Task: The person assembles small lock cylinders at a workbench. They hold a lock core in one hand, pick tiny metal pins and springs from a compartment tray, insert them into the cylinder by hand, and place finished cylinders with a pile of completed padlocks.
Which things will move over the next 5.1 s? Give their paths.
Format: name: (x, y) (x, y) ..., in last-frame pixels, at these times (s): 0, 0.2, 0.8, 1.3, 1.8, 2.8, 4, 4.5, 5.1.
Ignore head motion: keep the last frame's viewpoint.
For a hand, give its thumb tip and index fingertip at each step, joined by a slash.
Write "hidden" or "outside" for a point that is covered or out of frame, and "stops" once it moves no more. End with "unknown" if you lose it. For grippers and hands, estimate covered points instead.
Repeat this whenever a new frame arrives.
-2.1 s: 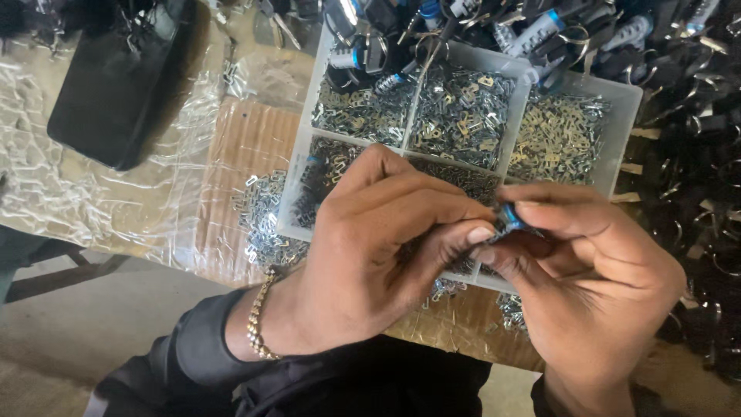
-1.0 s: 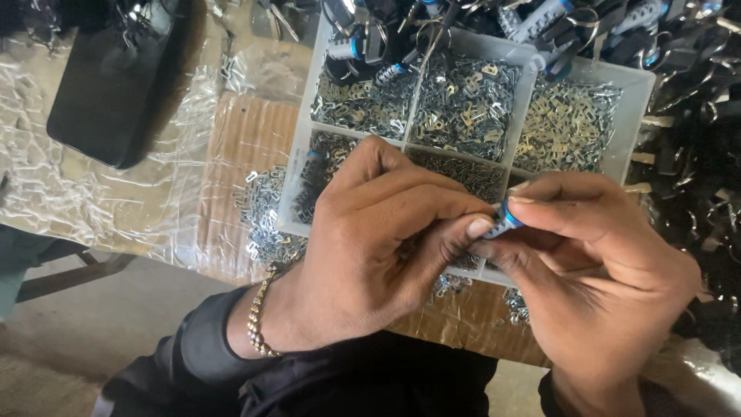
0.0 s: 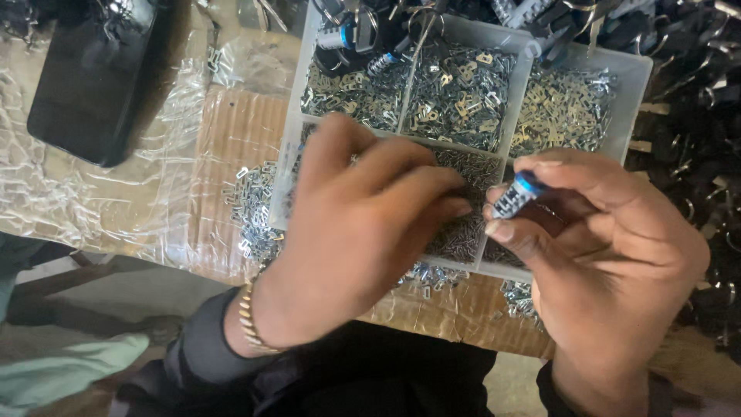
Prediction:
grey lock cylinder with blue cap: (516, 195) (511, 195) (485, 224) (614, 410) (524, 407) (629, 375) (408, 357) (373, 365) (413, 387)
left hand: (459, 213)/(450, 198) (465, 218)/(466, 200) (487, 235)/(469, 214) (609, 292)/(646, 271) unknown
right hand: (493, 206)/(523, 167) (502, 219)/(537, 178) (486, 239)/(510, 218) (569, 413)/(637, 388) outside/(543, 404) (602, 392)/(661, 386) (399, 392)/(416, 351) (368, 394)/(379, 353) (408, 414)/(416, 367)

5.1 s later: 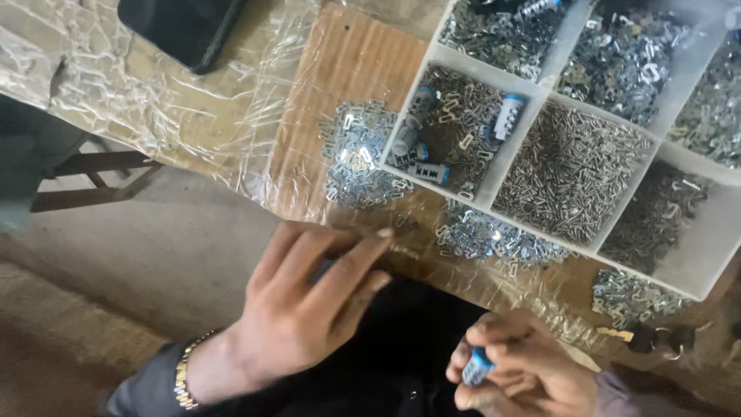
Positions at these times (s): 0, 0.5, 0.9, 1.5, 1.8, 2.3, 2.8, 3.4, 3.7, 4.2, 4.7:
grey lock cylinder with blue cap: (476, 367) (477, 349) (473, 346) (402, 359) (411, 376) (456, 365) (438, 373) (412, 384) (464, 366) (471, 380) (472, 370)
left hand: (393, 272)/(394, 221) (373, 275)/(391, 250) (450, 364)/(458, 354) (396, 383)/(417, 369) (377, 383)/(403, 369) (403, 340)/(411, 338) (421, 401)/(443, 396) (420, 409)/(437, 358) (419, 266)/(419, 198) (424, 264)/(419, 197) (387, 284)/(409, 247)
right hand: (462, 392)/(487, 349) (464, 372)/(495, 335) (461, 364)/(486, 330) (401, 389)/(413, 350) (409, 395)/(421, 364) (443, 384)/(470, 348) (415, 415)/(432, 382) (414, 406)/(428, 367) (449, 393)/(478, 355) (460, 397)/(478, 359) (454, 387)/(488, 352)

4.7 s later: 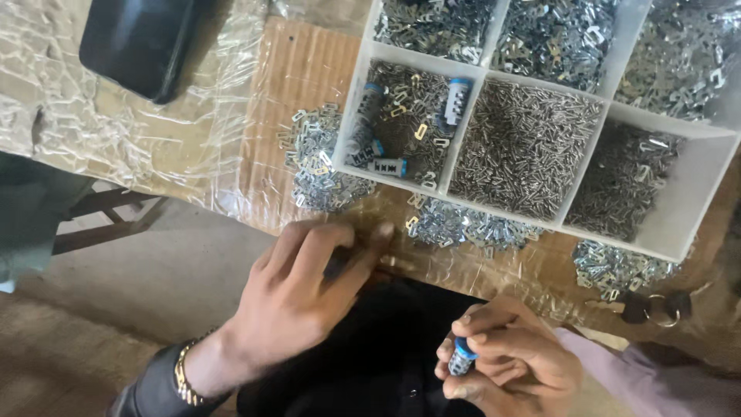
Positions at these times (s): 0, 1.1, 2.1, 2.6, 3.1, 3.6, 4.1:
grey lock cylinder with blue cap: (461, 357) (472, 359) (552, 382) (543, 383) (498, 349) (452, 341) (446, 350)
left hand: (365, 279)/(378, 240) (451, 382)/(471, 374) (534, 322)/(554, 269) (495, 323)/(529, 313) (475, 358)/(486, 351) (398, 298)/(401, 262) (371, 265)/(351, 200)
right hand: (447, 376)/(473, 337) (474, 390)/(486, 352) (540, 410)/(578, 379) (522, 403)/(562, 368) (492, 379)/(520, 335) (441, 365)/(460, 327) (436, 374)/(461, 334)

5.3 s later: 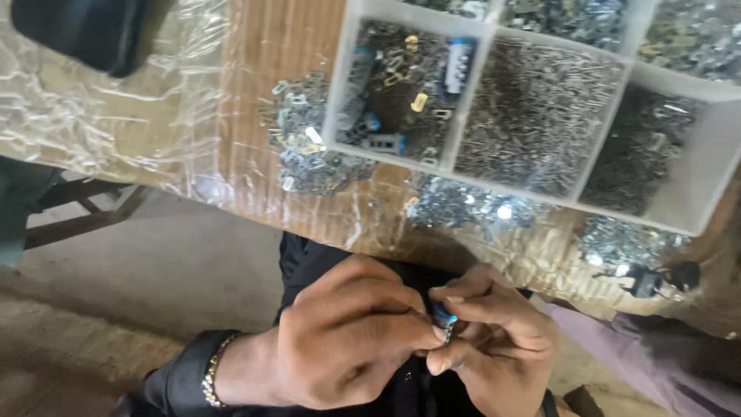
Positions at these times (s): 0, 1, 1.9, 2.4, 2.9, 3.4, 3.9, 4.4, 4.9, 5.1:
grey lock cylinder with blue cap: (446, 322) (468, 318) (499, 311) (499, 298) (488, 276) (508, 265) (503, 274) (445, 318) (732, 413) (740, 386)
pair of black-headed keys on a ring: (665, 281) (665, 281) (665, 281) (665, 281) (665, 281) (665, 281) (665, 281) (665, 281) (680, 278) (665, 263)
black smartphone: (79, 23) (79, 23) outside outside outside outside outside outside outside outside
left hand: (429, 337)/(441, 324) (447, 342)/(449, 332) unknown
right hand: (437, 349)/(452, 304) (463, 351)/(477, 311) (508, 314)/(509, 284) (511, 310)/(504, 275) (498, 285)/(501, 249) (515, 280)/(514, 249) (509, 288)/(515, 256) (456, 331)/(456, 306) outside/(731, 399) outside/(740, 391)

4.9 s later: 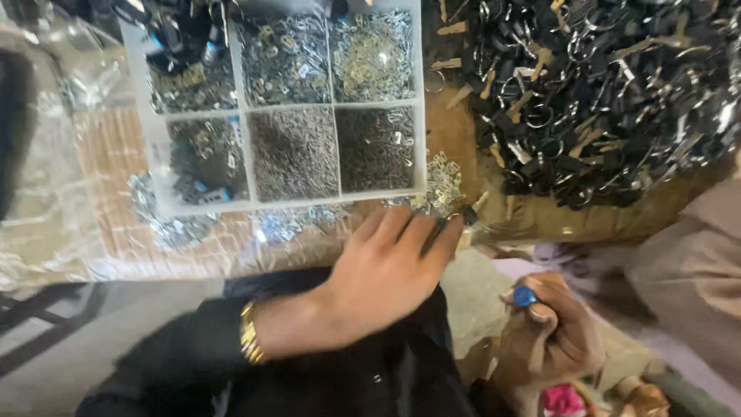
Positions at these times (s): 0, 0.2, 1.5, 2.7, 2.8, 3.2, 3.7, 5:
grey lock cylinder with blue cap: (523, 298) (535, 278) hidden hidden hidden hidden hidden hidden
grey lock cylinder with blue cap: hidden hidden hidden hidden hidden hidden (385, 143) (357, 163)
left hand: (421, 263)/(435, 233) (427, 253)/(428, 234) (146, 210)/(87, 136) (203, 82)/(219, 74) (208, 85)/(215, 92) (192, 78)/(187, 78) (283, 172)/(284, 163) (301, 173)/(290, 158)
right hand: (541, 305)/(529, 288) (554, 289)/(541, 281) (361, 272)/(347, 209) (357, 173)/(350, 139) (360, 171)/(354, 137) (344, 158)/(337, 125) (390, 150)/(389, 117) (346, 188)/(368, 146)

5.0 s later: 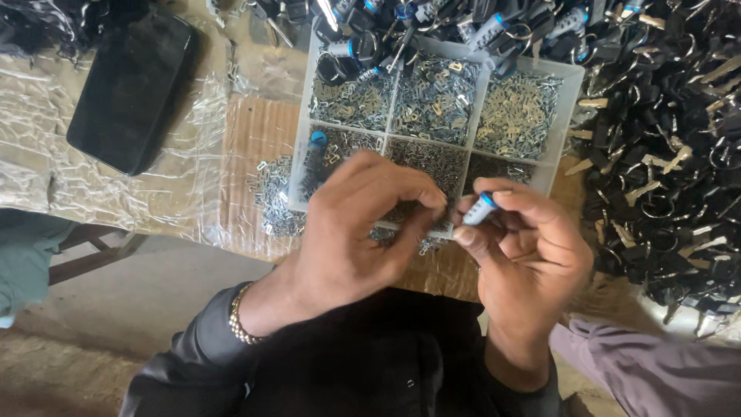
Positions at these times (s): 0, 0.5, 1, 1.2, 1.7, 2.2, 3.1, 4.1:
grey lock cylinder with blue cap: (478, 211) (474, 218) (459, 217) (462, 213) (455, 215) (459, 213) (464, 209) (466, 210)
left hand: (433, 209)/(436, 197) (446, 221)/(452, 205) (436, 228)/(443, 217) (435, 219)/(430, 204) (429, 222)/(422, 209) (431, 224)/(419, 219) (438, 215)/(442, 202) (442, 218)/(437, 205)
right hand: (460, 229)/(495, 199) (464, 233)/(492, 206) (455, 225)/(472, 211) (453, 227)/(480, 196) (457, 225)/(471, 205) stops

